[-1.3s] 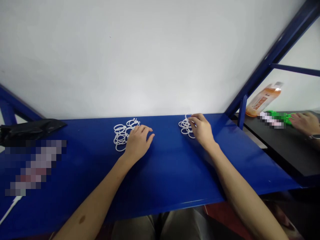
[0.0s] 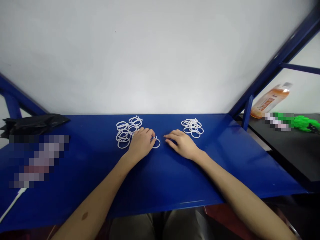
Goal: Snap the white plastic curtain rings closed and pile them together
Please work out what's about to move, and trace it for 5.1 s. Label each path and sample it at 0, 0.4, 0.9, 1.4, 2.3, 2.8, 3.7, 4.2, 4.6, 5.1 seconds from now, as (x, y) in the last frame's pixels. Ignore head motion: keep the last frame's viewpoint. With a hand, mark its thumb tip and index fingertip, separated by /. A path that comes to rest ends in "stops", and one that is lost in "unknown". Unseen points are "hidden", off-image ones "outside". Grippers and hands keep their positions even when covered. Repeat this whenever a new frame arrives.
white plastic curtain ring: (155, 143) (163, 147) (165, 145) (165, 150) (192, 125) (191, 125) hidden hidden hidden hidden
white plastic curtain ring: hidden hidden hidden hidden hidden hidden (148, 136) (162, 137) (165, 135) (168, 140)
white plastic curtain ring: hidden hidden hidden hidden hidden (145, 143) (153, 148) (158, 150) (160, 152) (160, 152)
left hand: (154, 138)/(154, 138) (159, 141)/(161, 136) (166, 139)/(164, 138) (165, 145)/(161, 142) (146, 132)/(143, 128) (145, 134)/(152, 131) (147, 132)/(150, 132) (161, 135)/(161, 135) (163, 141)/(165, 132) (159, 137)/(161, 134)
right hand: (166, 141)/(163, 138) (164, 144)/(165, 141) (165, 141)/(164, 143) (165, 146)/(164, 149) (191, 122)/(188, 120) (187, 121)/(185, 120) (166, 142)/(163, 141) (165, 139)/(167, 142) (169, 134)/(168, 134) (169, 137)/(164, 134)

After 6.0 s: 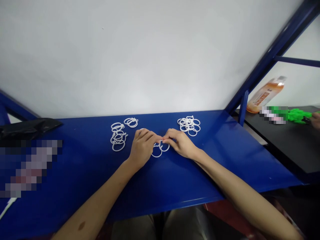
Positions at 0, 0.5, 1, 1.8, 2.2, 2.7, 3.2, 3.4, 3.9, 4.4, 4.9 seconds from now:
white plastic curtain ring: (164, 145) (166, 141) (164, 147) (197, 123) (196, 122) hidden hidden hidden hidden hidden hidden
white plastic curtain ring: hidden hidden hidden (152, 141) (152, 141) (158, 137) (164, 143) (164, 144) (161, 136) (164, 146) (162, 148)
left hand: (156, 136)/(161, 141) (159, 137)/(161, 137) (155, 136)/(159, 142) (148, 139)/(156, 138) (151, 135)/(152, 136) (154, 134)/(152, 139) (161, 137)/(162, 137) (161, 137)/(162, 137) (159, 133)/(156, 135) (160, 137)/(160, 141) (157, 137)/(159, 140)
right hand: (163, 140)/(163, 143) (166, 136)/(163, 136) (163, 142)/(163, 145) (201, 121)/(199, 121) (200, 115)/(200, 115) (162, 143)/(156, 139) (163, 138)/(159, 138) (162, 141)/(158, 139) (164, 136)/(161, 134) (162, 141)/(162, 143) (162, 143)/(161, 144)

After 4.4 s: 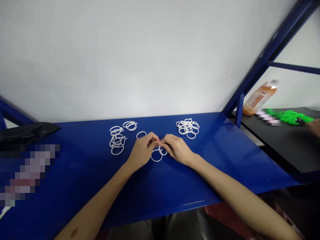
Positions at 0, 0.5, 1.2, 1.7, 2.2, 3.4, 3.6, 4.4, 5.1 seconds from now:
white plastic curtain ring: (162, 149) (161, 151) (196, 125) (194, 125) hidden hidden hidden hidden hidden
white plastic curtain ring: (157, 155) (157, 155) (156, 155) (162, 147) (159, 147) (193, 127) (192, 127) hidden hidden
white plastic curtain ring: (142, 135) (142, 135) (142, 135) (142, 135) (142, 135) (143, 136) (146, 137) (162, 146) (158, 144)
left hand: (159, 140)/(158, 144) (155, 141)/(157, 143) (156, 150)/(162, 150) (161, 145)/(158, 143) (160, 140)/(156, 142) (146, 138)/(145, 136) (147, 138)/(146, 140) (160, 141)/(162, 141) (159, 138)/(154, 137)
right hand: (161, 144)/(160, 146) (160, 146)/(159, 147) (199, 123)/(197, 123) (197, 120)/(196, 119) (162, 144)/(160, 142) (196, 126)/(197, 126) (193, 126)/(196, 126) (163, 142)/(161, 136) (164, 143)/(161, 139)

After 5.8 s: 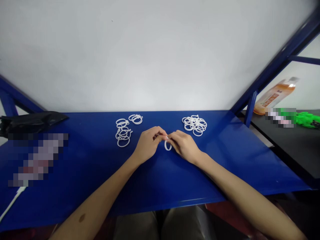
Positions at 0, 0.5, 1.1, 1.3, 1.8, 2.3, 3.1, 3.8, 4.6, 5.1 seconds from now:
white plastic curtain ring: (168, 144) (169, 141) (200, 123) (198, 122) hidden hidden hidden hidden hidden hidden
white plastic curtain ring: hidden hidden (138, 123) (140, 124) (165, 134) (169, 142) (188, 126) (191, 126) hidden hidden
white plastic curtain ring: hidden hidden hidden hidden (138, 125) (138, 125) (139, 123) (155, 134) (161, 144) (158, 142)
left hand: (164, 136)/(165, 138) (163, 133)/(164, 133) (141, 125)/(143, 125) (145, 125)/(145, 125) (171, 144)/(169, 145) (167, 135)/(167, 134) (149, 128)/(147, 122) (158, 135)/(158, 131) (161, 139)/(160, 136) (156, 135)/(158, 134)
right hand: (168, 140)/(167, 142) (169, 137)/(167, 136) (200, 122)/(203, 123) (199, 120)/(202, 122) (170, 136)/(168, 136) (169, 137)/(167, 139) (186, 127)/(183, 128) (193, 127)/(190, 130) (170, 142)/(167, 140) (163, 145)/(164, 137)

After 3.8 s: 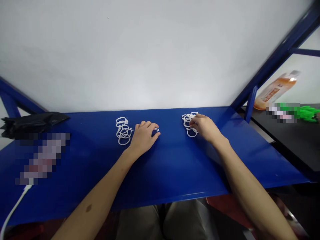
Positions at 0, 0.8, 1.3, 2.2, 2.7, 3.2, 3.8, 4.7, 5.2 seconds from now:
white plastic curtain ring: (155, 131) (161, 141) (158, 139) (163, 136) (163, 136) (160, 129) (168, 132) (186, 122) hidden
left hand: (158, 132)/(158, 129) (162, 136)/(161, 133) (156, 133)/(158, 132) (164, 140)/(166, 132) (168, 142)/(164, 134) (166, 130)/(163, 128) (167, 131)/(165, 133) (159, 137)/(157, 130) (169, 137)/(162, 133)
right hand: (193, 124)/(190, 127) (171, 139)/(168, 138) (163, 143)/(164, 135) (169, 136)/(170, 136) (169, 135)/(169, 134) (170, 136)/(167, 132) (174, 129)/(175, 130) (186, 121)/(190, 125) (168, 132)/(168, 136)

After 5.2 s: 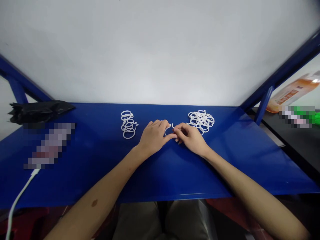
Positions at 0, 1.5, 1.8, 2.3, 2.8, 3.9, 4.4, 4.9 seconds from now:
white plastic curtain ring: (170, 131) (195, 120) (195, 119) hidden hidden hidden hidden hidden
white plastic curtain ring: hidden hidden (153, 120) (171, 130) (172, 135) (197, 118) (191, 119) hidden
white plastic curtain ring: hidden hidden (158, 127) (172, 140) (175, 142) (184, 141) (178, 141) (177, 139)
left hand: (175, 134)/(168, 130) (139, 120)/(136, 122) (154, 114)/(151, 113) (173, 126)/(166, 127) (172, 130)/(169, 130) (181, 147)/(179, 146) (181, 147)/(175, 145) (178, 144)/(174, 144)
right hand: (174, 129)/(174, 133) (194, 118)/(195, 120) (194, 117)/(192, 117) (174, 130)/(172, 127) (175, 131)/(172, 133) (196, 115)/(194, 114) (191, 115)/(192, 118) (186, 120)/(187, 124)

